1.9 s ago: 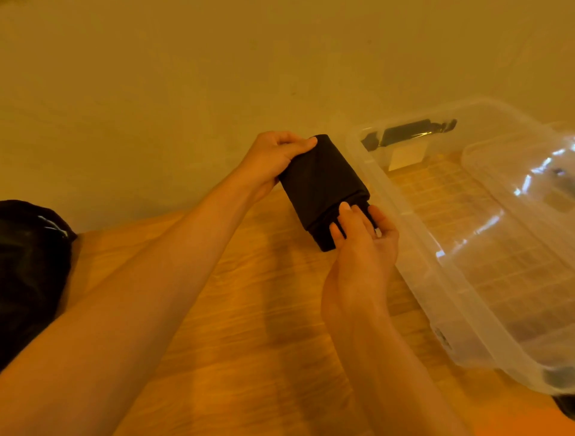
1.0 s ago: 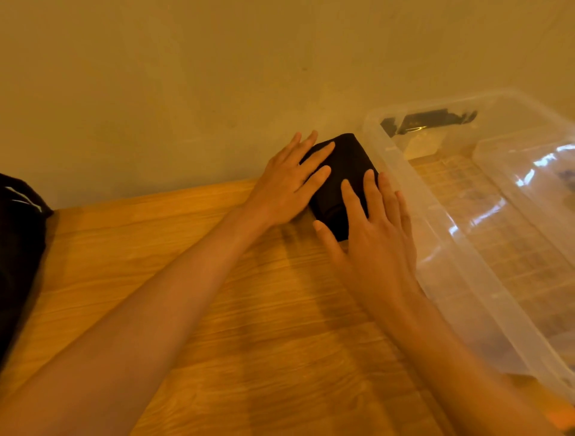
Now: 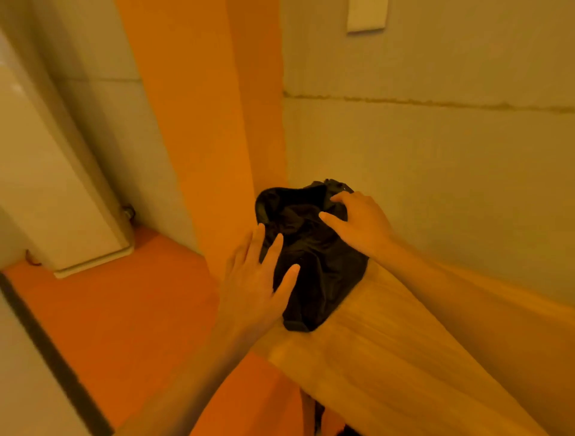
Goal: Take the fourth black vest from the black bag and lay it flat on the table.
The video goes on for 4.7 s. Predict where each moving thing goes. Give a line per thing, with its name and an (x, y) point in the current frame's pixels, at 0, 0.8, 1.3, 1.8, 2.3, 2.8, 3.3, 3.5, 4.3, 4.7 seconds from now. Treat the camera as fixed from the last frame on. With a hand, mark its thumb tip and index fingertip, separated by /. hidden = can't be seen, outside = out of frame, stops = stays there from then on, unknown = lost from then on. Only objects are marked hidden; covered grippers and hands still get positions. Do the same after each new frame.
black vest: hidden (298, 190) (446, 100) outside outside (520, 415) outside outside (451, 394) outside
left hand: (296, 264)/(281, 231) (294, 270)/(287, 251) (375, 114)/(368, 141) (559, 166)/(573, 196) outside (504, 275)/(516, 278) outside/(506, 325) outside (411, 349)/(390, 324) outside
right hand: (319, 213)/(331, 200) (310, 158)/(309, 170) outside outside outside outside/(567, 417) outside outside outside outside

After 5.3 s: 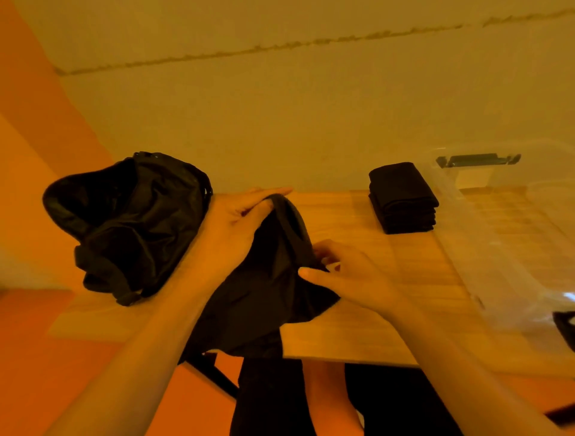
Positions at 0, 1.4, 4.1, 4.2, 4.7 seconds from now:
black vest: (261, 288) (264, 286) (186, 9) outside outside
left hand: (268, 195)/(286, 184) (134, 191)/(163, 179) unknown
right hand: (299, 268)/(304, 257) (336, 223)/(358, 247) unknown

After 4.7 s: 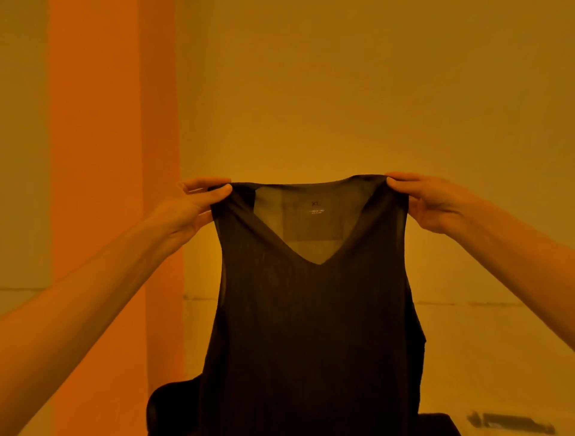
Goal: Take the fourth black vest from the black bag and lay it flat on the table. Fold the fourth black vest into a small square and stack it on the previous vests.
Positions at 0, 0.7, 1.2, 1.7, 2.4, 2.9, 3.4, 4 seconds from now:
black vest: (314, 333) (327, 341) (307, 344) (313, 343) outside outside outside outside
left hand: (231, 190)/(231, 182) (251, 220)/(251, 220) (218, 178)/(218, 180) (199, 146)/(198, 150) (285, 332)/(283, 333) (300, 341)/(294, 342) outside outside
right hand: (385, 183)/(383, 176) (378, 199)/(372, 199) (397, 163)/(391, 171) (405, 122)/(402, 130) (365, 330)/(369, 333) (366, 344)/(376, 345) outside outside

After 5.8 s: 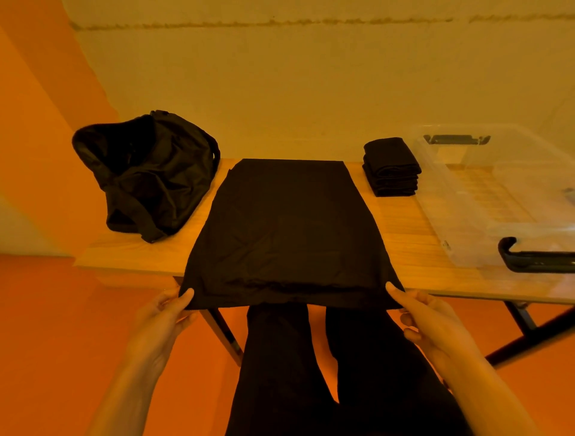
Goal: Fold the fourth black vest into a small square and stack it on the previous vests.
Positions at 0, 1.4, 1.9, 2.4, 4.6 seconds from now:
black vest: (293, 229) (292, 178) (285, 177) (278, 176) (284, 238)
left hand: (195, 290)/(195, 289) (200, 127)/(205, 125) unknown
right hand: (385, 287)/(397, 300) (369, 106)/(371, 113) unknown

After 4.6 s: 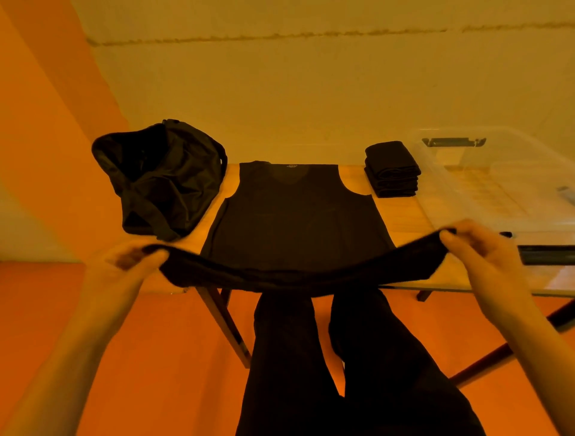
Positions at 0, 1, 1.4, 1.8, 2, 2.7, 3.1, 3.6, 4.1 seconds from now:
black vest: (295, 234) (296, 202) (295, 211) (299, 230) (304, 232) (300, 239) stops
left hand: (169, 236)/(169, 232) (243, 160)/(232, 148) (290, 231)/(272, 212) (292, 264)/(275, 240) (293, 260)/(277, 235) (253, 203)/(252, 192) (243, 203)/(244, 198) (240, 193)/(239, 193) (239, 196)/(233, 197)
right hand: (441, 233)/(431, 239) (348, 151)/(363, 145) (314, 217)/(324, 203) (318, 255)/(333, 235) (327, 255)/(338, 228) (331, 200)/(329, 191) (258, 197)/(257, 191) (257, 197)/(261, 198) (322, 193)/(324, 197)

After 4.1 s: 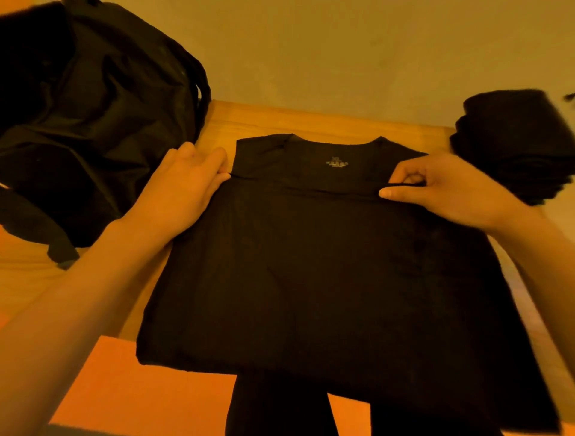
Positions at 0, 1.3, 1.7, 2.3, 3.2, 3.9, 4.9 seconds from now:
left hand: (226, 174)/(216, 173) (284, 229)/(246, 181) (283, 230)/(245, 175) (286, 228)/(249, 176) (235, 312)/(196, 254) (452, 255)/(447, 201) (270, 246)/(242, 193)
right hand: (379, 192)/(381, 197) (422, 233)/(439, 196) (405, 240)/(423, 193) (302, 205)/(314, 166) (202, 203)/(201, 161) (493, 346)/(491, 275) (368, 237)/(383, 193)

